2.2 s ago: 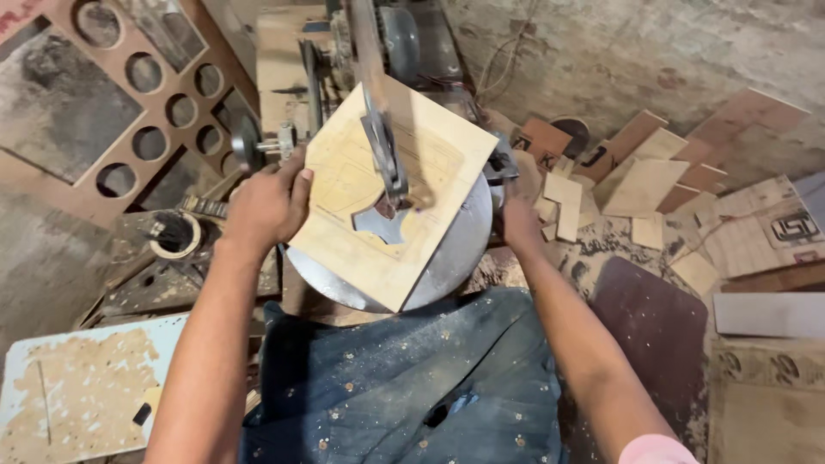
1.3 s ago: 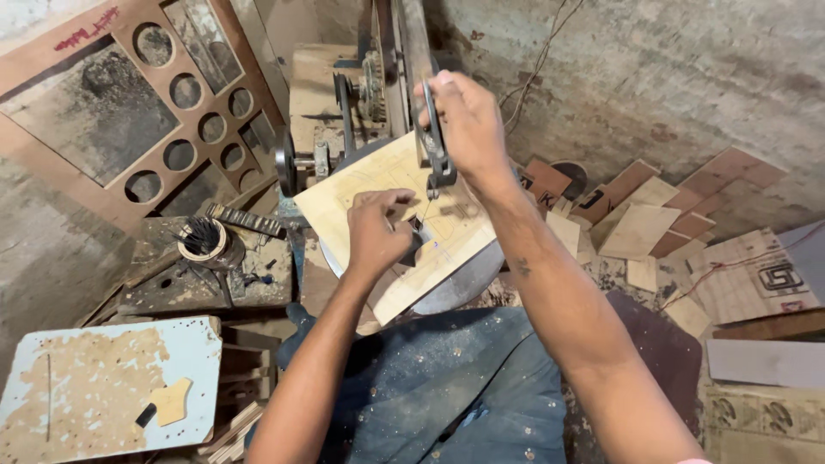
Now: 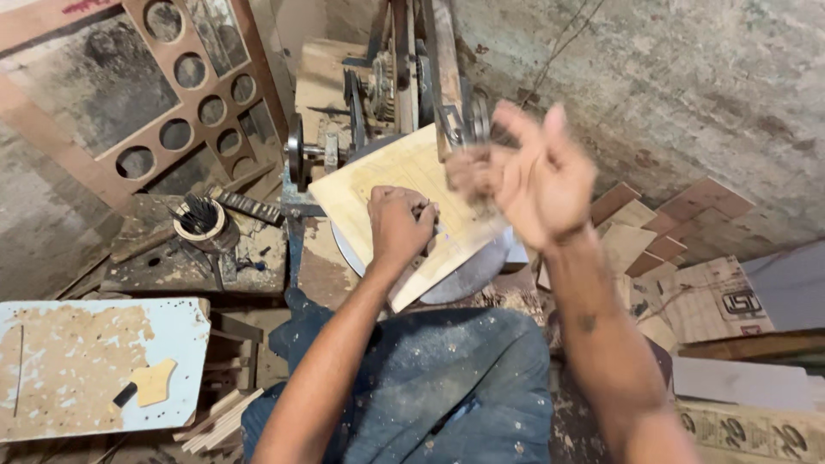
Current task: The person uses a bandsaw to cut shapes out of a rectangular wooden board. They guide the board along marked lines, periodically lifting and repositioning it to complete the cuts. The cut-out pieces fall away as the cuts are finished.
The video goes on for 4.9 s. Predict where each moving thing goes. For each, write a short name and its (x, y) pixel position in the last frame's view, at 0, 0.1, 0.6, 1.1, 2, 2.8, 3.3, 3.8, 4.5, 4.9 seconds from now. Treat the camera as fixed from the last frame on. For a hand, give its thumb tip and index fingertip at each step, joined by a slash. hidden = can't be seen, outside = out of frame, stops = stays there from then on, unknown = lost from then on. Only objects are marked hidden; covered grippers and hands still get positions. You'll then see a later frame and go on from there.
rectangular plywood board with marked pattern: (410, 213) (419, 211) (432, 213) (510, 217) (551, 223) (471, 241) (463, 247) (450, 254) (460, 257) (466, 262)
saw's upper arm with blade clamp: (446, 77) (446, 77) (446, 77) (446, 77) (446, 77) (446, 77) (446, 77) (446, 77) (446, 77) (460, 93)
left hand: (435, 211)/(428, 210) (438, 217)/(432, 207) (367, 211)/(346, 192) (446, 221)/(445, 205) (476, 212)/(473, 205) (447, 217)/(455, 207) (409, 215)/(428, 208) (390, 238)/(382, 210) (453, 218)/(439, 182) (459, 216)/(450, 176)
right hand: (560, 104)/(485, 125) (586, 97)/(521, 80) (514, 182)/(528, 203) (623, 303)/(595, 305) (652, 330)/(570, 301) (552, 309)/(542, 303) (562, 305)/(542, 302) (535, 281)/(546, 261) (496, 235)/(482, 211) (432, 92)/(483, 76)

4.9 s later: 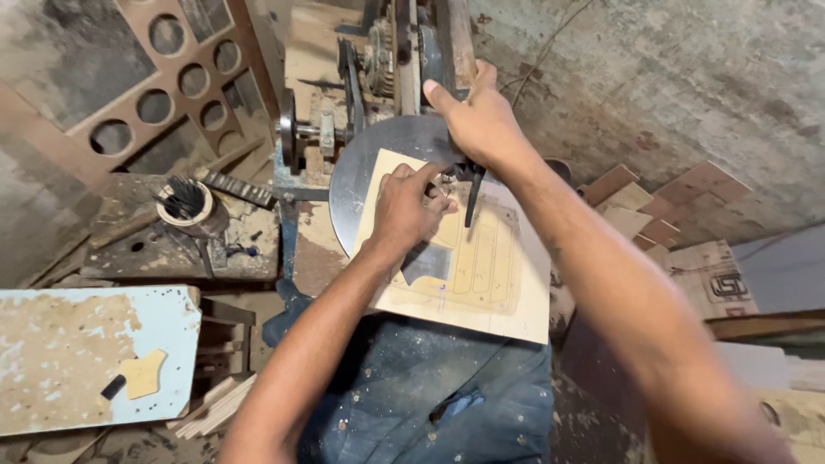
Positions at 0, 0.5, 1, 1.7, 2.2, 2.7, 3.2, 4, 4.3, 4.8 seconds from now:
saw's upper arm with blade clamp: (462, 80) (465, 88) (463, 95) (457, 179) stops
left hand: (454, 205)/(445, 164) (458, 207)/(451, 187) (448, 203)/(449, 188) (425, 214)/(436, 192) (366, 216)/(371, 185) (289, 307)/(294, 286) (285, 313)/(285, 309) (268, 335)/(262, 326) (347, 423)/(353, 415) (461, 449)/(453, 434)
right hand: (430, 77)/(482, 62) (431, 112)/(482, 96) (444, 123)/(483, 107) (459, 223)/(465, 197) (427, 96)/(432, 45) unknown

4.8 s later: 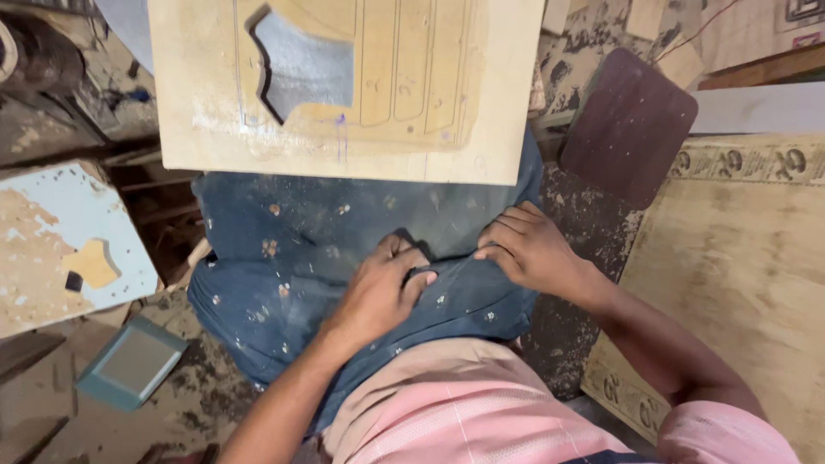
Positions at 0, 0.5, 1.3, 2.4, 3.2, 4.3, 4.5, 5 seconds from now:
rectangular plywood board with marked pattern: (351, 71) (351, 71) outside (283, 20) (261, 4) outside outside outside
left hand: (430, 282)/(422, 267) (432, 266)/(423, 243) outside outside outside outside outside outside
right hand: (476, 258)/(483, 246) (514, 155)/(521, 151) (472, 38)/(476, 49) outside outside (269, 187)/(324, 47) (279, 187)/(332, 50) (311, 189)/(368, 41)

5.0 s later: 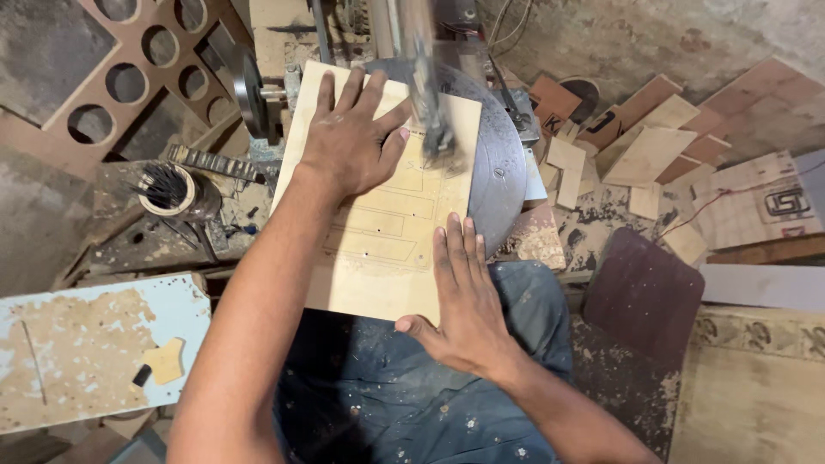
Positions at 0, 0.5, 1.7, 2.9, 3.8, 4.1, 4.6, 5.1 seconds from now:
rectangular plywood board with marked pattern: (371, 193) (380, 208) (376, 210) (379, 198) stops
left hand: (403, 132)/(415, 97) (393, 133)/(400, 96) (390, 140)/(394, 103) (388, 127)/(394, 90) (388, 120)/(393, 83) (389, 118)/(395, 80) (387, 119)/(393, 81) (382, 121)/(383, 83)
right hand: (395, 322)/(445, 229) (419, 307)/(457, 220) (419, 310)/(456, 223) (411, 292)/(450, 214) (402, 284)/(449, 206) (404, 279)/(449, 205) (406, 278)/(449, 204) (418, 271)/(453, 200)

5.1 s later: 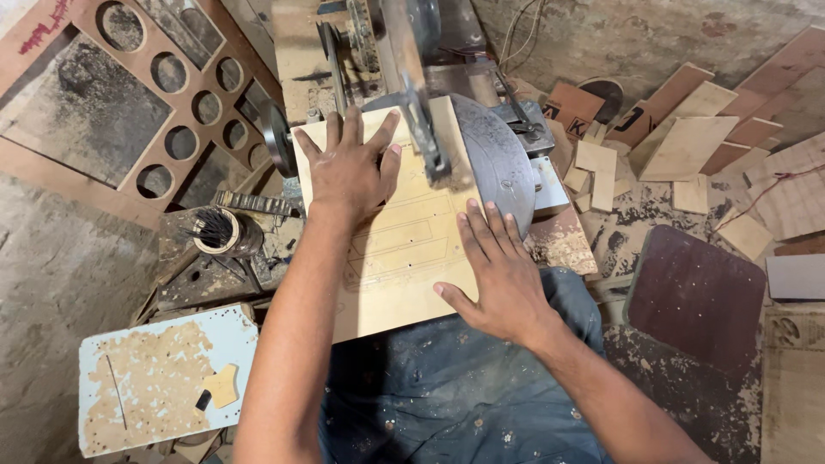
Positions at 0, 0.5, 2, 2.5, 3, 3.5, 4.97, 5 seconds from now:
rectangular plywood board with marked pattern: (393, 217) (392, 219) (438, 227) (437, 226) (439, 221) (440, 220) (439, 213) (440, 213)
left hand: (394, 148)/(392, 114) (389, 152)/(382, 116) (416, 199)/(406, 151) (436, 244)/(404, 154) (437, 240)/(380, 141) (439, 241)/(378, 144) (436, 232)/(371, 139) (435, 232)/(371, 138)
right hand: (439, 284)/(466, 213) (445, 278)/(469, 208) (509, 259)/(549, 203) (508, 262)/(547, 208) (513, 260)/(551, 205) (513, 256)/(549, 203) (507, 238)/(544, 186) (507, 237)/(544, 185)

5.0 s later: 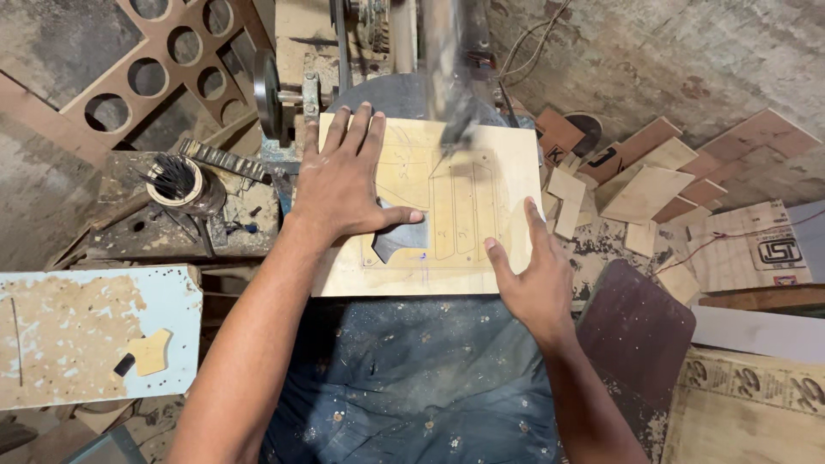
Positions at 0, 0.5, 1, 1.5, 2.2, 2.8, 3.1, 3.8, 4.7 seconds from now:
rectangular plywood board with marked pattern: (428, 206) (428, 202) (427, 197) (428, 192) (428, 185) (426, 185) (425, 181) (426, 184) (434, 183)
left hand: (420, 225)/(371, 115) (421, 219)/(370, 112) (421, 214)/(368, 108) (422, 209)/(369, 101) (421, 203)/(368, 96) (423, 199)/(363, 94) (421, 196)/(362, 94) (422, 195)/(345, 97) (395, 208)/(322, 142)
right hand: (490, 244)/(535, 199) (492, 235)/(535, 191) (491, 229)/(532, 186) (491, 224)/(533, 183) (493, 217)/(532, 175) (493, 208)/(527, 164) (495, 208)/(541, 157) (446, 267)/(461, 226) (455, 241)/(481, 202)

